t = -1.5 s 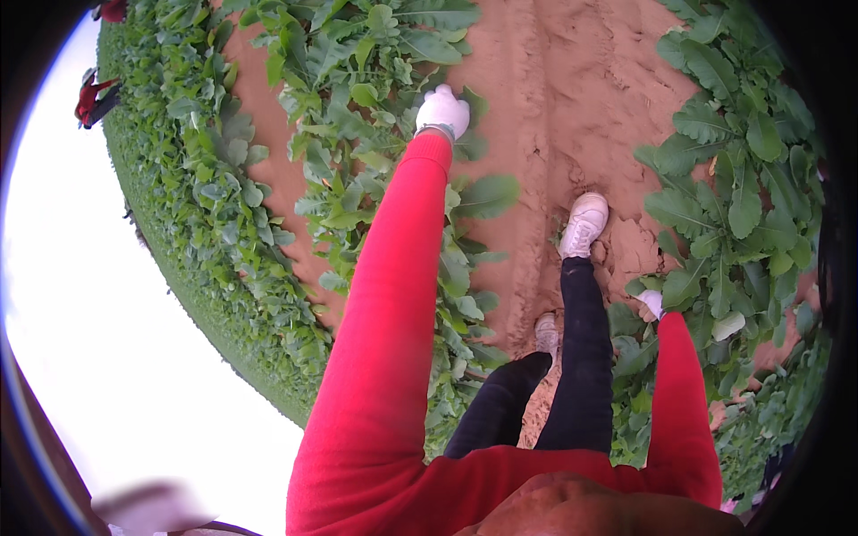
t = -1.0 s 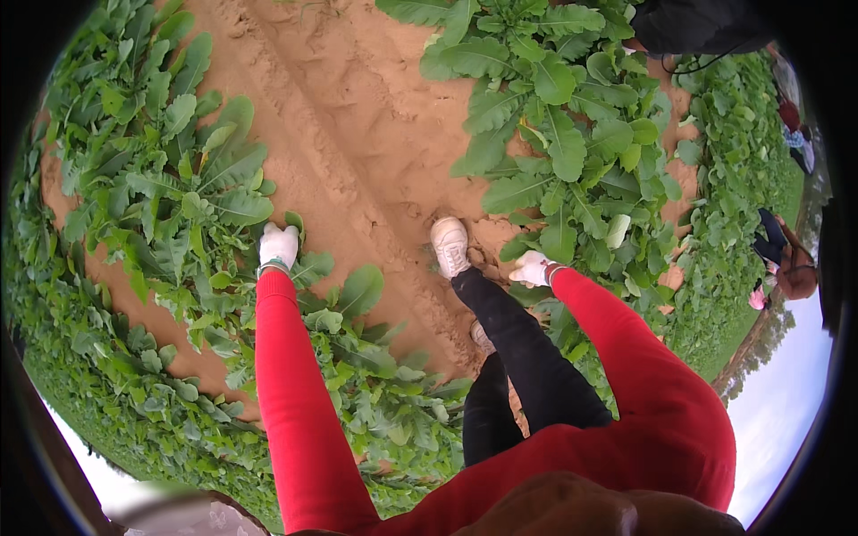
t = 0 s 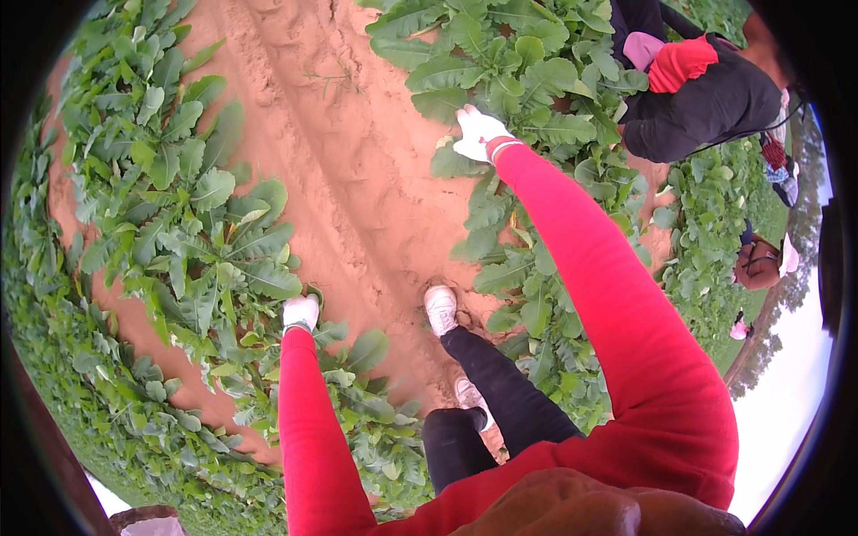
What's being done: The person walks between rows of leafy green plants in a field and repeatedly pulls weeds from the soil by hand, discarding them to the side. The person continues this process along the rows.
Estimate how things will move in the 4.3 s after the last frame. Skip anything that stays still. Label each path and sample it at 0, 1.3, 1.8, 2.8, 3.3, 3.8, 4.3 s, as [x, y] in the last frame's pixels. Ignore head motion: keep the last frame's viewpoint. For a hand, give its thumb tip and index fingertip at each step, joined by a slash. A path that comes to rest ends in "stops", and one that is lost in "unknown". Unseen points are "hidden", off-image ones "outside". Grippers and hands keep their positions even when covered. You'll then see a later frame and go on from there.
left hand: [315, 295]/[304, 298] [365, 107]/[365, 110] [234, 76]/[226, 80] [225, 123]/[207, 130] [226, 127]/[209, 136] [227, 125]/[212, 143] outside
right hand: [458, 145]/[461, 114] [477, 165]/[477, 145] [477, 165]/[476, 145] [299, 124]/[313, 135] [244, 108]/[255, 119] [221, 84]/[230, 92] [217, 74]/[223, 83]

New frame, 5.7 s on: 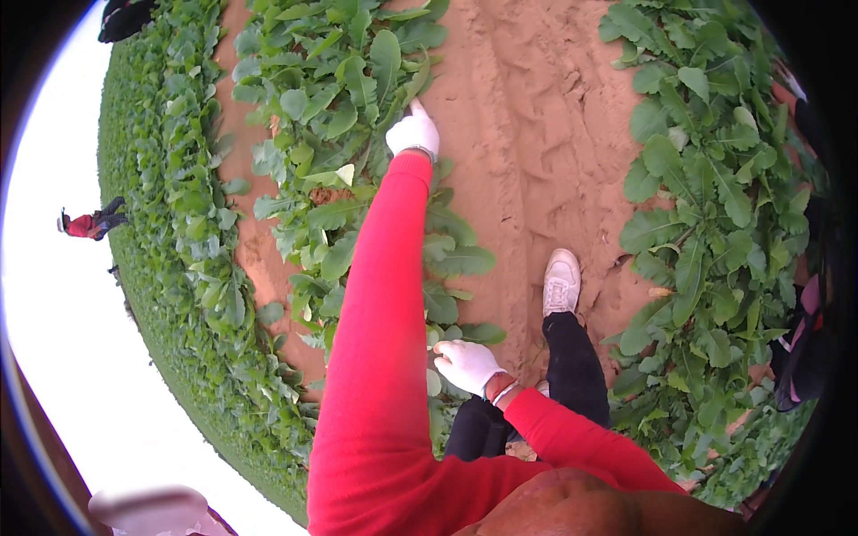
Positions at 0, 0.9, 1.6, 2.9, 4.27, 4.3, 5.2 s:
torn green leaf piece: hidden hidden hidden hidden [455, 158] [466, 147] [538, 137]
left hand: [423, 123]/[409, 103] [442, 140]/[425, 112] [442, 130]/[438, 136] [382, 185]/[378, 183] [461, 176]/[453, 177] [467, 162]/[460, 166] [426, 128]/[409, 126]
right hand: [441, 358]/[441, 351] [434, 359]/[434, 351] [430, 358]/[430, 352] [429, 359]/[430, 352] [428, 353]/[428, 348] [429, 353]/[428, 348] [485, 280]/[486, 283]

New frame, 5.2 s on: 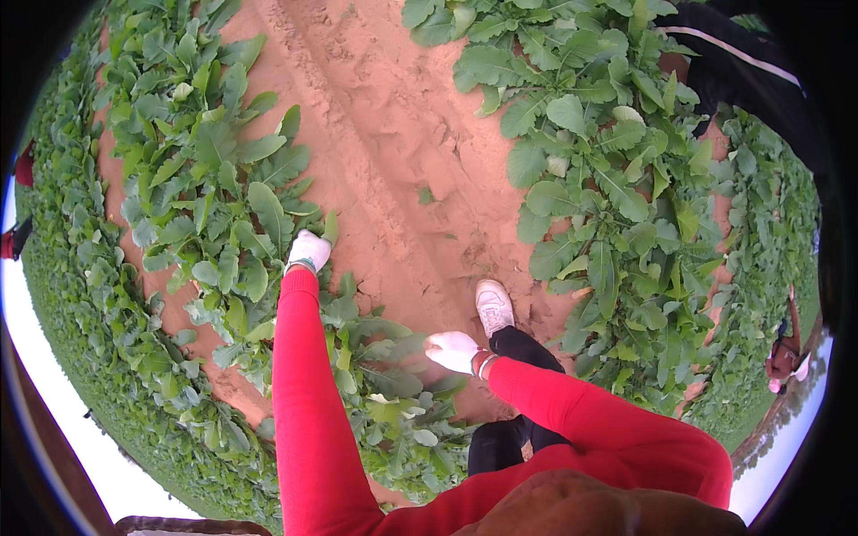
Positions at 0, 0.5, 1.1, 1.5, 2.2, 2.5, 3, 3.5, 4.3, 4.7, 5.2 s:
left hand: [325, 238]/[309, 237] [331, 243]/[316, 242] [339, 245]/[332, 248] [350, 265]/[348, 270] [272, 66]/[272, 72] [223, 55]/[220, 64] [227, 66]/[220, 70] [236, 64]/[230, 71] [235, 70]/[226, 76] [238, 74]/[229, 79] [242, 81]/[230, 85]
right hand: [430, 350]/[431, 349] [482, 94]/[483, 88] [519, 92]/[517, 85] [525, 103]/[526, 100] [528, 124]/[529, 125] [525, 126]/[528, 128] [533, 119]/[541, 125] outside outside outside outside

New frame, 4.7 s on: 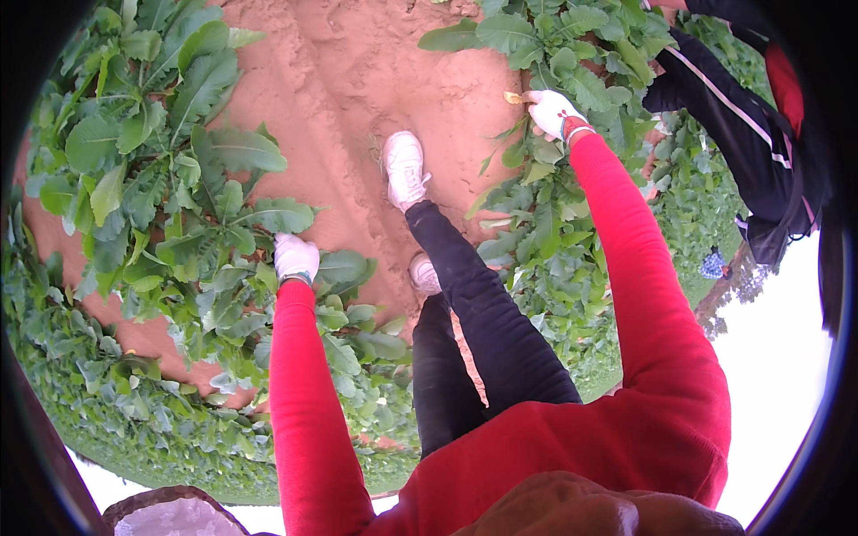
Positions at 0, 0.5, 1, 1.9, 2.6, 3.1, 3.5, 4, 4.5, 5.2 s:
left hand: [303, 241]/[284, 236] [305, 243]/[283, 239] [307, 245]/[286, 236] [233, 108]/[217, 110] [237, 125]/[222, 126] [238, 137]/[221, 142] outside outside unknown
right hand: [534, 106]/[524, 100] [525, 104]/[528, 103] [513, 90]/[522, 108] outside outside outside outside outside outside outside

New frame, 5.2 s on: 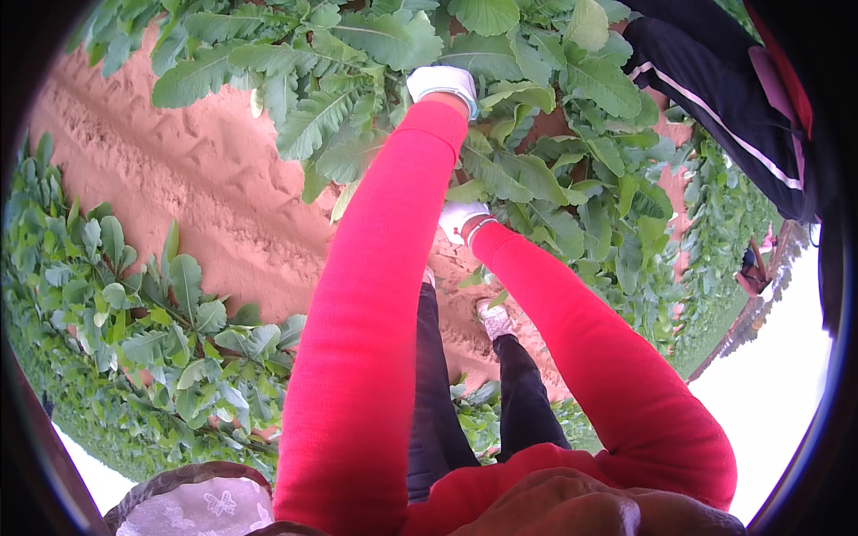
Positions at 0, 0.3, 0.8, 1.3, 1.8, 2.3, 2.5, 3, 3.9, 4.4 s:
thin grassy weed with long stem: hidden hidden hidden [440, 112] [299, 219] stops
left hand: [458, 96]/[454, 91] [456, 102]/[451, 99] [454, 110]/[441, 100] [448, 60]/[438, 68] [338, 273]/[330, 263] [297, 372]/[297, 364] [304, 349]/[306, 352] [315, 354]/[314, 357] [272, 337]/[253, 325] [212, 273]/[199, 282]
right hand: [449, 225]/[452, 223] [441, 218]/[447, 221] [452, 228]/[454, 229] [456, 225]/[455, 225] [458, 217]/[462, 212] [468, 210]/[470, 204] [471, 209]/[474, 204] [472, 211]/[476, 205] [478, 208]/[478, 198] [481, 209]/[482, 200]

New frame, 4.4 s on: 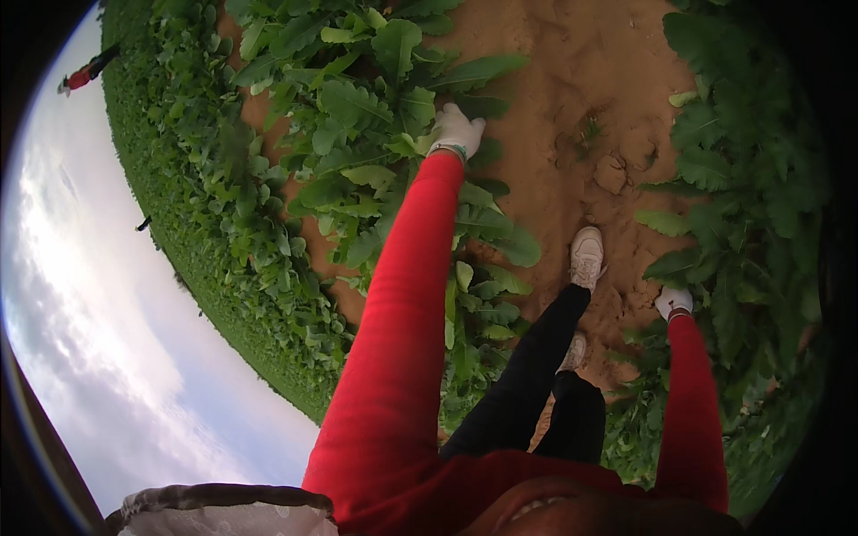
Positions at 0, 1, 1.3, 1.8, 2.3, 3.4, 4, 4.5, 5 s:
left hand: [480, 122]/[450, 112] [482, 148]/[463, 129] [483, 155]/[465, 148] [502, 150]/[482, 156] outside outside outside outside outside
right hand: [664, 293]/[667, 288] [655, 28]/[660, 38] outside outside outside outside stops

